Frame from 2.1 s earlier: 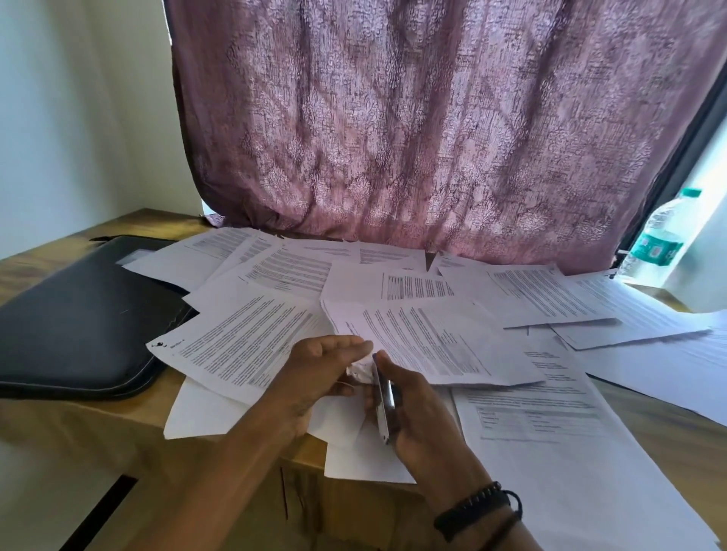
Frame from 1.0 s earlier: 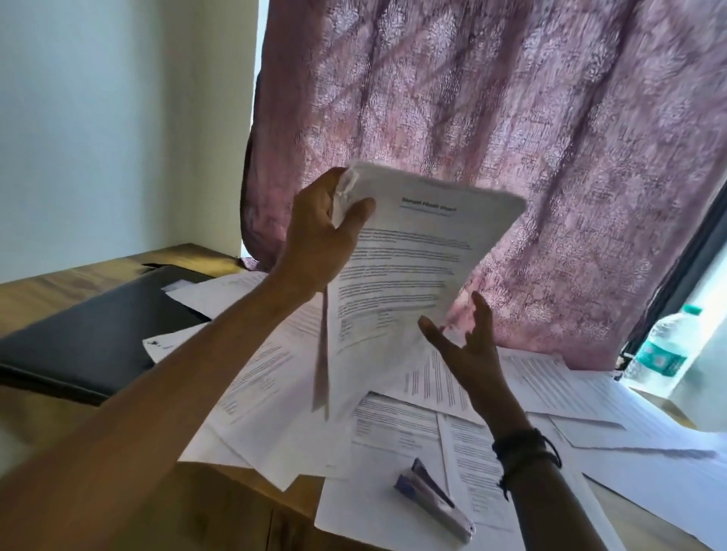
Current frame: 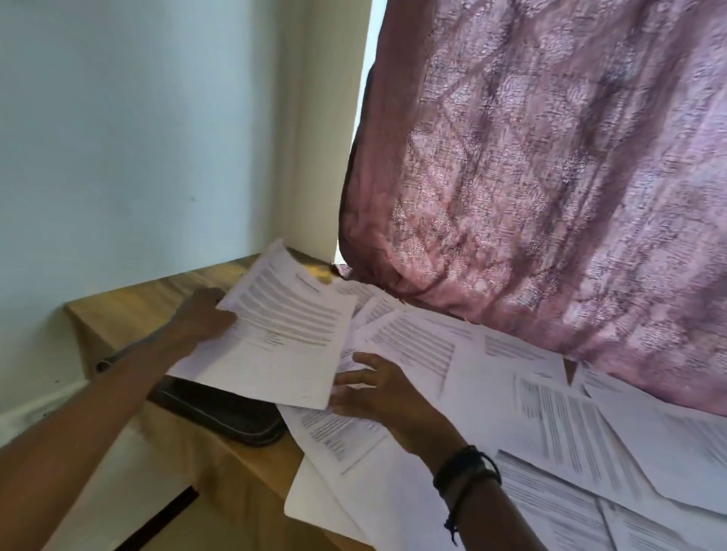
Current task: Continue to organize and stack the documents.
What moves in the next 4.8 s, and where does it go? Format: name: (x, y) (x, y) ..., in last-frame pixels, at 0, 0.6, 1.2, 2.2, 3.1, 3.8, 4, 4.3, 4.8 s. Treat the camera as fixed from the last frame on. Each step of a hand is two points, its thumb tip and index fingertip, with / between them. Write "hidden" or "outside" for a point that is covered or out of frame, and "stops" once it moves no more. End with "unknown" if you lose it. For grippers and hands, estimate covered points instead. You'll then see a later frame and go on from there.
paper packet with title page: (276, 333) (342, 320) stops
bunch of printed sheets: (356, 293) (356, 293) (358, 305) (549, 257) (537, 365) (459, 300) (469, 307) (479, 314) (508, 331)
printed paper sheet: (551, 429) (551, 429) (551, 429) (551, 429) (551, 429) (551, 429) (530, 415) (530, 413) (532, 391)
left hand: (230, 321)/(229, 314) (300, 310)/(300, 282) (335, 317)/(323, 308) (454, 268)/(440, 253) (478, 350)/(476, 337) (413, 316)/(408, 317) (422, 320)/(423, 314) (425, 319)/(421, 313) (446, 323)/(433, 312)
right hand: (338, 400)/(348, 362) (353, 384)/(363, 353) (402, 408)/(404, 382) (505, 328)/(493, 324) (569, 410)/(570, 388) (551, 424)/(560, 402) (549, 443)/(522, 420) (555, 420)/(574, 431) (557, 420)/(590, 405)

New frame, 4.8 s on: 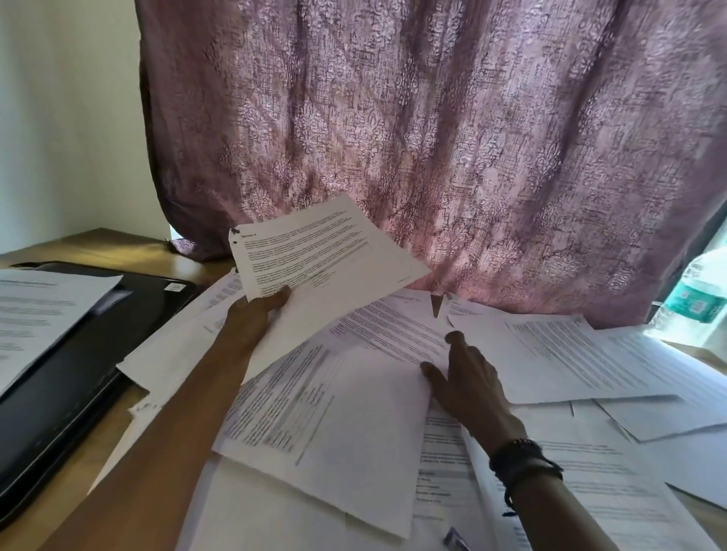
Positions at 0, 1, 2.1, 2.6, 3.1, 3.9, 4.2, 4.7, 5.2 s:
bunch of printed sheets: (318, 273) (336, 315) (337, 298) (342, 298) (375, 327) (380, 320) (366, 341) (360, 345) (361, 326)
printed paper sheet: (403, 335) (445, 344) (522, 299) (479, 310) hidden hidden hidden hidden hidden
printed paper sheet: (551, 358) (551, 358) (551, 358) (551, 358) (551, 358) (551, 358) (551, 358) (509, 339) (502, 356)
left hand: (289, 282)/(281, 274) (301, 303)/(296, 288) (304, 287)/(299, 275) (308, 286)/(308, 270) (340, 292)/(338, 276) (343, 312)/(349, 297) (339, 331)/(339, 310) (333, 334)/(339, 319) (334, 319)/(341, 307)
right hand: (421, 360)/(449, 336) (424, 350)/(454, 358) (552, 303)/(584, 289) (495, 312)/(522, 273) (428, 334)/(437, 307) (434, 345)/(435, 312) (505, 347)/(534, 343) (488, 370)/(487, 355) (499, 363)/(535, 348)

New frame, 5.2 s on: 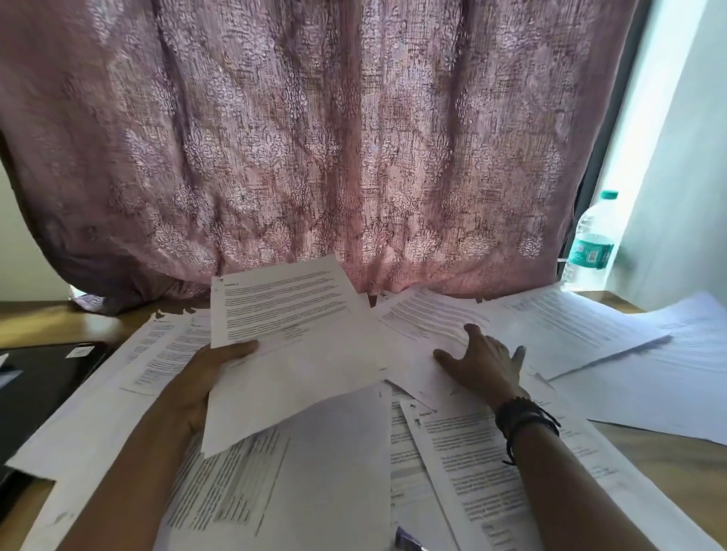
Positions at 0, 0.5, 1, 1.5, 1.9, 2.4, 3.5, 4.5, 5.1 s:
bunch of printed sheets: (293, 347) (294, 337) (295, 345) (330, 357) (344, 361) (316, 269) (340, 274) (318, 333) (297, 307)
printed paper sheet: (437, 341) (430, 325) (425, 331) (397, 261) hidden hidden hidden hidden hidden
printed paper sheet: (568, 331) (568, 331) (568, 331) (568, 331) (568, 331) (568, 331) (568, 331) (550, 326) (404, 323)
left hand: (263, 346)/(269, 331) (259, 336)/(262, 323) (261, 324)/(264, 314) (294, 332)/(301, 317) (303, 341)/(321, 331) (277, 309)/(273, 282) (307, 321)/(299, 302) (282, 336)/(282, 317) (259, 319)/(258, 302)
right hand: (437, 348)/(467, 326) (454, 326)/(466, 298) (426, 328)/(419, 293) (383, 307)/(371, 282) (389, 315)/(388, 271) (393, 300)/(403, 282) (401, 332)/(407, 306) (515, 350)/(524, 349) (440, 334)/(436, 332)

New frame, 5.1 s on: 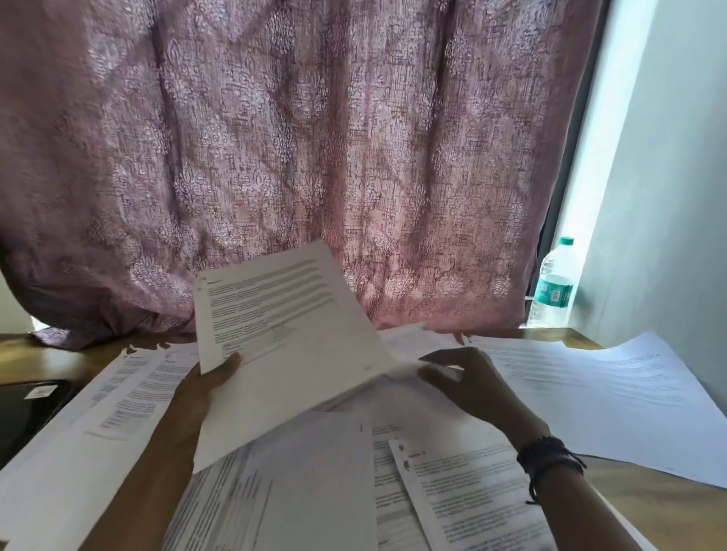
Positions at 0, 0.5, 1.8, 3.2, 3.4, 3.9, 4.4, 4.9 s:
bunch of printed sheets: (282, 344) (274, 350) (300, 350) (295, 358) (297, 355) (289, 351) (296, 346) (301, 336)
printed paper sheet: (392, 364) (366, 408) (372, 414) hidden hidden hidden hidden hidden
printed paper sheet: (445, 383) (445, 383) (445, 383) (445, 383) (401, 375) (391, 264) (244, 219) hidden
left hand: (242, 356)/(243, 339) (237, 356)/(239, 348) (273, 347)/(267, 329) (260, 365)/(259, 349) (260, 365)/(259, 349) (249, 351)/(250, 346) (250, 357)/(246, 334) (262, 342)/(256, 329)
right hand: (420, 371)/(416, 369) (390, 410)/(398, 384) (386, 348)/(371, 342) (419, 383)/(449, 375) (417, 389)/(439, 366) (457, 254)/(454, 258) (382, 320)/(380, 310) (354, 348)/(350, 319)

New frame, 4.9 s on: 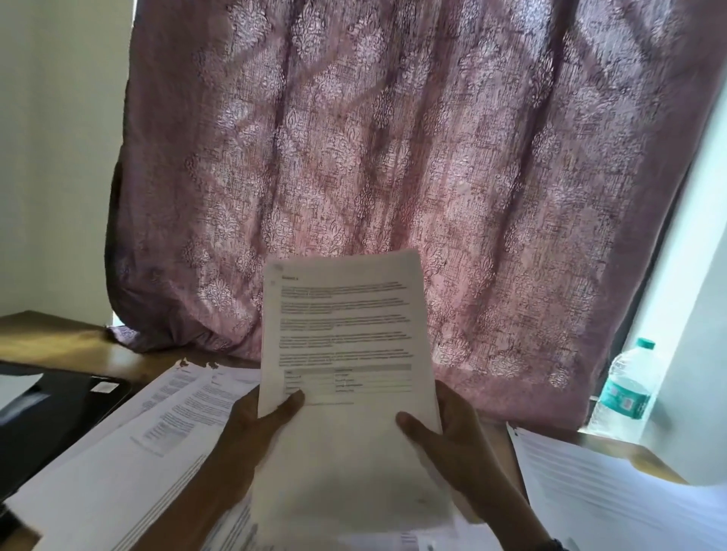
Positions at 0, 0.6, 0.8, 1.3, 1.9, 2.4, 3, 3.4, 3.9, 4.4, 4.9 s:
bunch of printed sheets: (349, 392) (357, 388) (350, 428) (298, 392) (367, 401) (370, 375) (361, 400) (365, 387) (317, 419) (330, 417) (326, 458)
left hand: (311, 391)/(306, 374) (311, 398)/(315, 379) (293, 388)/(307, 376) (252, 383)/(245, 363) (262, 377)/(278, 378) (276, 373)/(269, 362) (264, 390)/(273, 392) (271, 376)/(297, 391) (230, 400)/(234, 402) (237, 398)/(247, 398) (241, 401)/(254, 404)
right hand: (399, 418)/(400, 386) (409, 424)/(417, 398) (411, 431)/(410, 403) (386, 436)/(375, 425) (446, 437)/(446, 404) (451, 417)/(461, 394) (435, 449)/(437, 419) (423, 448)/(425, 421) (387, 484)/(382, 446) (408, 495)/(385, 457) (436, 462)/(425, 466)

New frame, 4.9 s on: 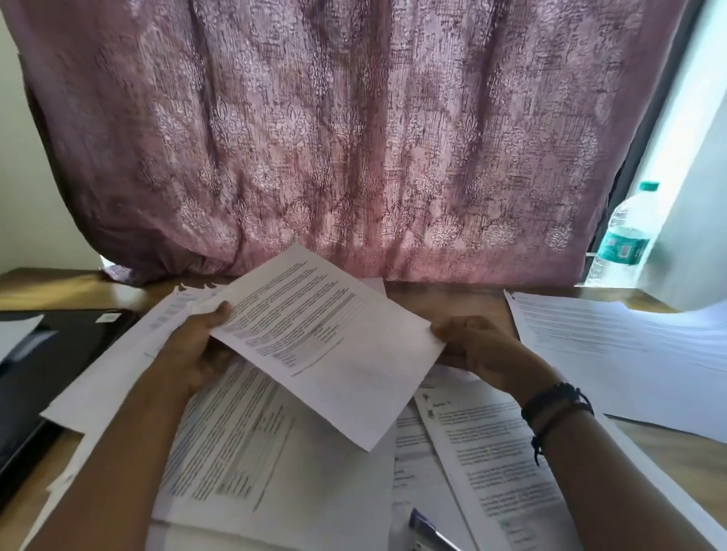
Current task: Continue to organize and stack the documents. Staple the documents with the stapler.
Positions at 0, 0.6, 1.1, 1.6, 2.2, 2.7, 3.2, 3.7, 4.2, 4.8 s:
silver and blue stapler: (433, 533) (433, 533) (433, 533) (433, 533) (433, 533) (433, 533) (433, 533) outside (338, 352) (350, 381)
bunch of printed sheets: (327, 341) (352, 442) (354, 463) (341, 302) (369, 275) (372, 267) (375, 328) (378, 333) (397, 328) (404, 326)
left hand: (236, 306)/(249, 306) (294, 338)/(305, 347) (302, 358)/(320, 359) (236, 292)/(251, 290) (266, 296)/(271, 281) (273, 315)/(266, 291) (296, 329)/(300, 335) (299, 346)/(306, 338) (306, 346)/(311, 334) (328, 347)/(336, 334)
right hand: (432, 327)/(422, 334) (407, 314)/(390, 329) (405, 322)/(392, 332) (472, 270)/(409, 287) (434, 292)/(453, 265) (455, 303)/(466, 288) (411, 313)/(428, 323) outside/(436, 530) (335, 314)/(322, 340) (342, 330)/(327, 369)

